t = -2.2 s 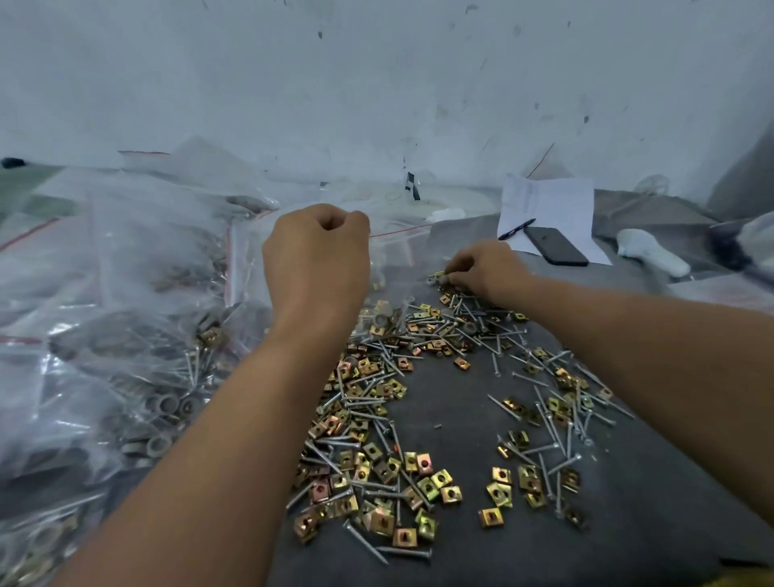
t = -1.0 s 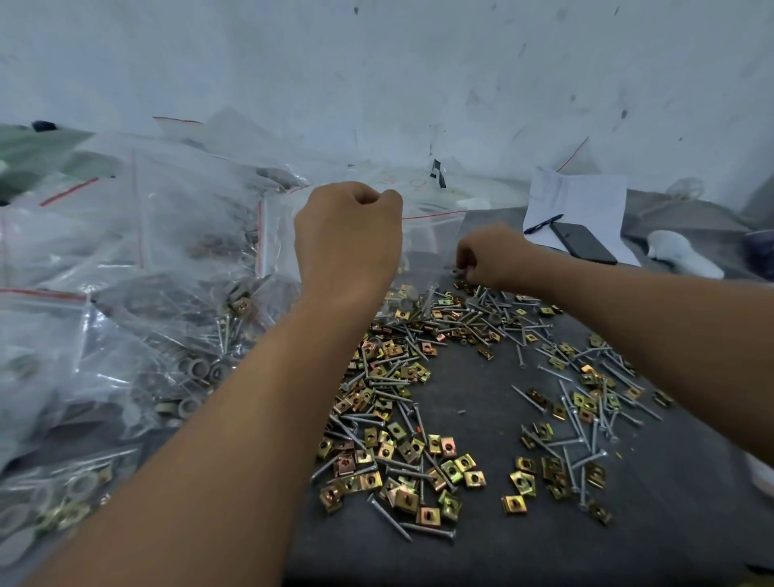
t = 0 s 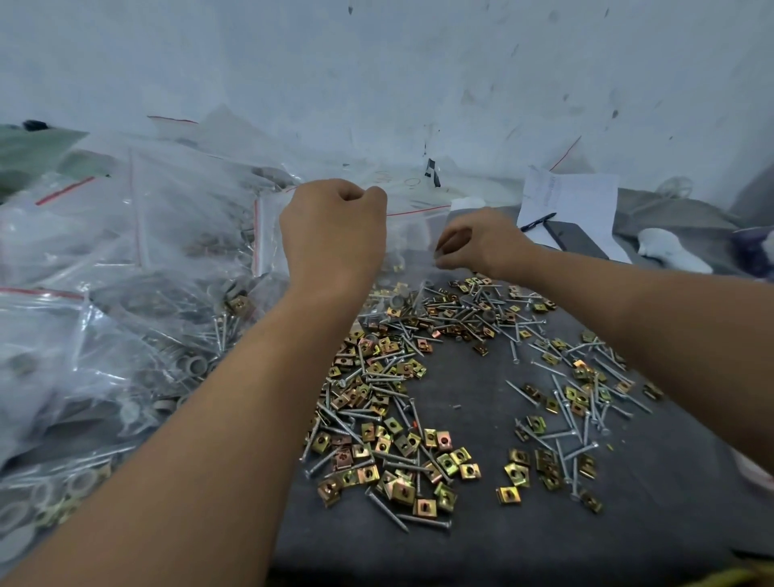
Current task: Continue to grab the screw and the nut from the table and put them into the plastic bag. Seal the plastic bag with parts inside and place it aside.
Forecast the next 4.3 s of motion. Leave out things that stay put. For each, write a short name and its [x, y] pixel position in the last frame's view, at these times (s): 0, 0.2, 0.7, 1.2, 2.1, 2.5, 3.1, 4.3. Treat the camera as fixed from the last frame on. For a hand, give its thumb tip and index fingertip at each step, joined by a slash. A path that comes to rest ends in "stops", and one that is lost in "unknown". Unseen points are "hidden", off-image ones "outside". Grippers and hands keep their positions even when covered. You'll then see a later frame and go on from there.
clear zip bag with red seal: [399, 257] [401, 257] [396, 258] [441, 265] [488, 278] [449, 268] [443, 256] [527, 263]
left hand: [367, 199]/[366, 224] [367, 200]/[367, 224] [360, 199]/[361, 223] [420, 205]/[429, 229] [474, 225]/[482, 241] [432, 213]/[457, 226] [419, 196]/[440, 200] [505, 207]/[498, 202]
right hand: [441, 271]/[438, 256] [431, 285]/[426, 273] [431, 291]/[427, 281] [497, 220]/[506, 203] [488, 247]/[519, 219] [459, 228]/[468, 204] [466, 242]/[472, 229] [604, 210]/[599, 185]

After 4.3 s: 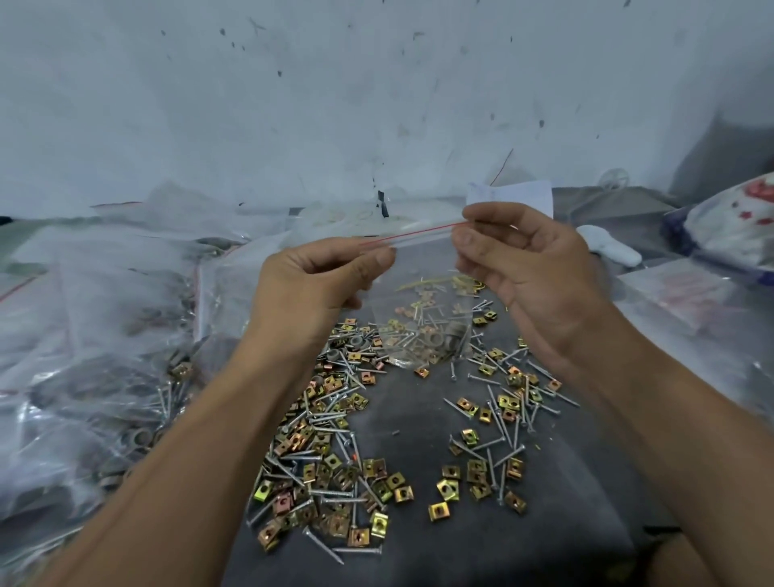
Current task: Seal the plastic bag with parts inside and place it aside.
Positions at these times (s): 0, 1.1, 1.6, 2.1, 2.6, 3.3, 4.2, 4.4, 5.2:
clear zip bag with red seal: [417, 297] [401, 315] [405, 318] [398, 317] [394, 316] [383, 318] [465, 288] [465, 284] hidden
left hand: [384, 253]/[385, 248] [402, 258]/[395, 252] [415, 267]/[409, 257] [411, 271]/[407, 268] [396, 261]/[392, 262] [376, 257]/[390, 264] [478, 337]/[490, 312] [487, 348]/[499, 338] [381, 304]/[404, 322]
right hand: [467, 243]/[468, 219] [437, 267]/[447, 240] [425, 270]/[438, 245] [425, 278]/[435, 245] [436, 265]/[452, 239] [416, 271]/[423, 237] [495, 210]/[505, 213] [501, 225]/[507, 234] [614, 378]/[654, 352]

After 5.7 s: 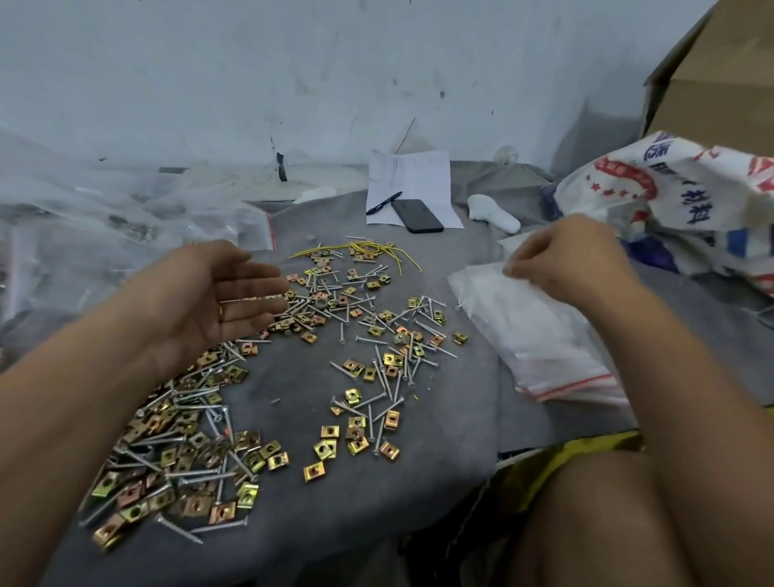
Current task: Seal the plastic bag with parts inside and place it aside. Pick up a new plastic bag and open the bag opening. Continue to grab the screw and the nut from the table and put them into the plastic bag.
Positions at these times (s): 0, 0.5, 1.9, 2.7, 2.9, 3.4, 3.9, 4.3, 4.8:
clear zip bag with red seal: [538, 309] [394, 257] [270, 268] [278, 287] [281, 287] [281, 298] [305, 291] [269, 284] [282, 295]
left hand: [253, 259]/[280, 277] [322, 231]/[341, 238] [283, 241]/[253, 265] [270, 243]/[273, 253] [266, 234]/[267, 261] [257, 231]/[275, 250] [269, 252]/[283, 257] [237, 236]/[250, 246] [248, 252]/[260, 262]
right hand: [509, 269]/[514, 270] [422, 199]/[418, 197] [289, 277]/[284, 248] [281, 241]/[288, 249] [300, 257]/[300, 230] [285, 243]/[297, 241] [329, 263]/[358, 251] [398, 388]/[358, 372] [383, 387]/[356, 352]

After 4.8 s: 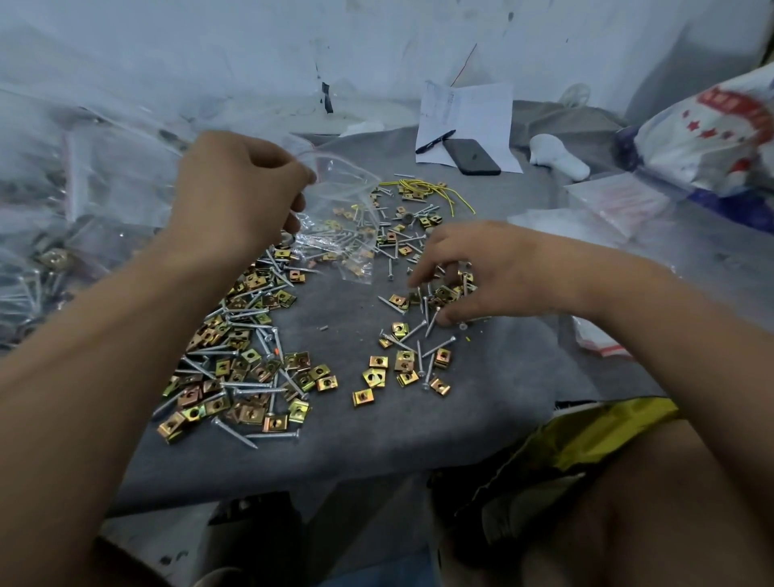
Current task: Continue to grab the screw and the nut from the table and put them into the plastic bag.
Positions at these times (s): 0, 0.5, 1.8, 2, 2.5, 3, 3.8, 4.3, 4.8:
clear zip bag with red seal: [335, 218] [340, 221] [342, 222] [341, 221] [338, 223] [335, 219] [339, 220] [361, 227] [346, 221]
silver screw: [432, 321] [427, 319] [395, 300] [386, 299] [392, 277] [384, 290] [425, 220] [372, 177] [360, 166]
left hand: [301, 168]/[312, 180] [303, 170]/[316, 186] [302, 173]/[314, 192] [305, 175]/[317, 192] [297, 172]/[311, 189] [295, 172]/[306, 190] [300, 171]/[312, 191] [332, 175]/[342, 201] [332, 159]/[346, 190]
right hand: [433, 325]/[406, 287] [427, 322]/[410, 295] [406, 303]/[404, 287] [399, 294]/[395, 284] [407, 283]/[403, 274] [397, 280]/[392, 273] [429, 239]/[436, 225] [386, 188]/[391, 171] [362, 174]/[360, 151]

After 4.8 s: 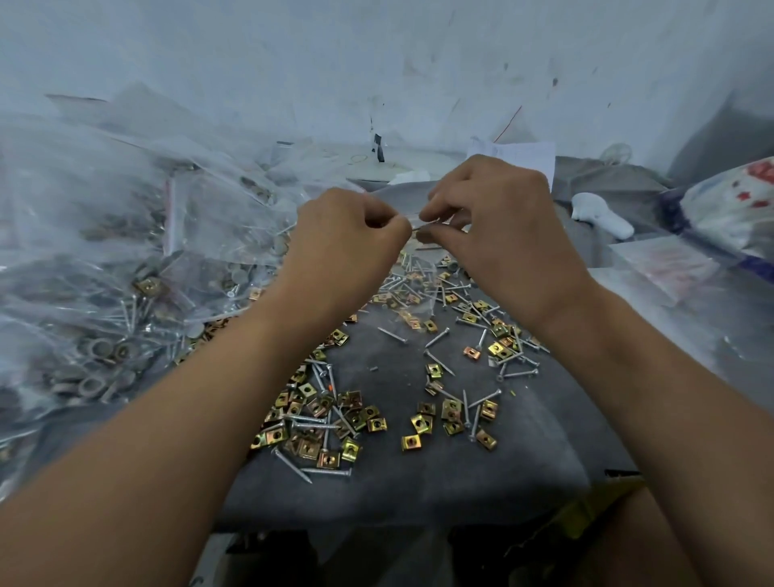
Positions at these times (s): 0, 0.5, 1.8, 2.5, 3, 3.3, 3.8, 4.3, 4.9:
clear zip bag with red seal: [405, 272] [400, 234] [374, 242] [379, 242] [380, 245] [381, 244] [426, 253] [421, 259] [382, 247]
silver screw: [439, 362] [439, 362] [439, 362] [439, 362] [439, 362] [436, 367] [464, 203] [433, 246] hidden
left hand: [399, 217]/[408, 244] [356, 196]/[376, 213] [337, 193]/[356, 213] [343, 195]/[361, 214] [345, 198]/[363, 218] [345, 199]/[361, 220] [404, 207]/[400, 236] [415, 214]/[419, 236] [362, 192]/[374, 215]
right hand: [423, 231]/[423, 211] [476, 184]/[472, 188] [437, 338]/[436, 316] [453, 352]/[455, 347] [446, 347]/[454, 353] [441, 371]/[455, 379] [471, 227]/[480, 224] [438, 252]/[443, 249] [427, 219]/[431, 224]

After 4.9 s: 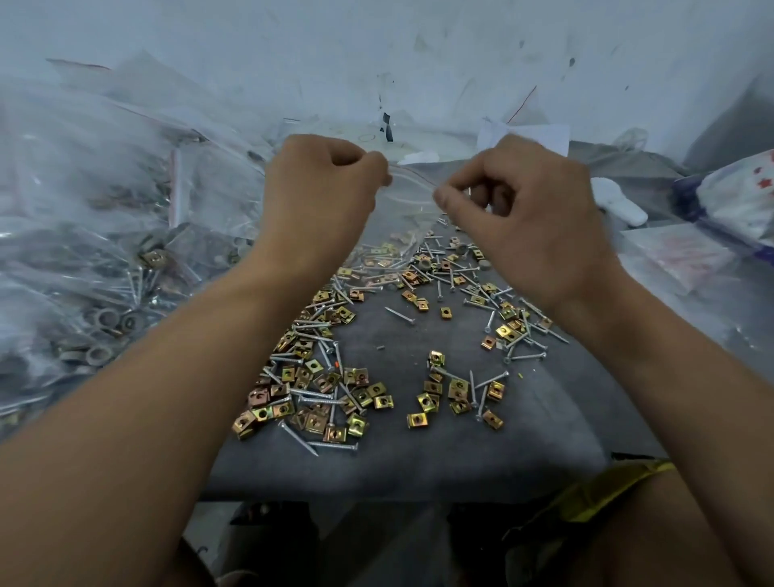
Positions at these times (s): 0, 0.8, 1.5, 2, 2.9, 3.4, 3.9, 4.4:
clear zip bag with red seal: [393, 224] [368, 221] [376, 222] [428, 233] [400, 229] [356, 215] stops
silver screw: [399, 316] hidden hidden [479, 167] hidden hidden hidden hidden
left hand: [374, 164]/[385, 190] [338, 158]/[358, 183] [352, 165]/[374, 180] [413, 185]/[423, 207] [377, 164]/[399, 179] [322, 155]/[346, 161] stops
right hand: [441, 194]/[445, 200] [443, 274]/[472, 280] [433, 271]/[462, 279] [485, 160]/[487, 162] [435, 212]/[437, 203] [450, 316]/[437, 306] [423, 306]/[422, 292] [423, 298]/[426, 280]

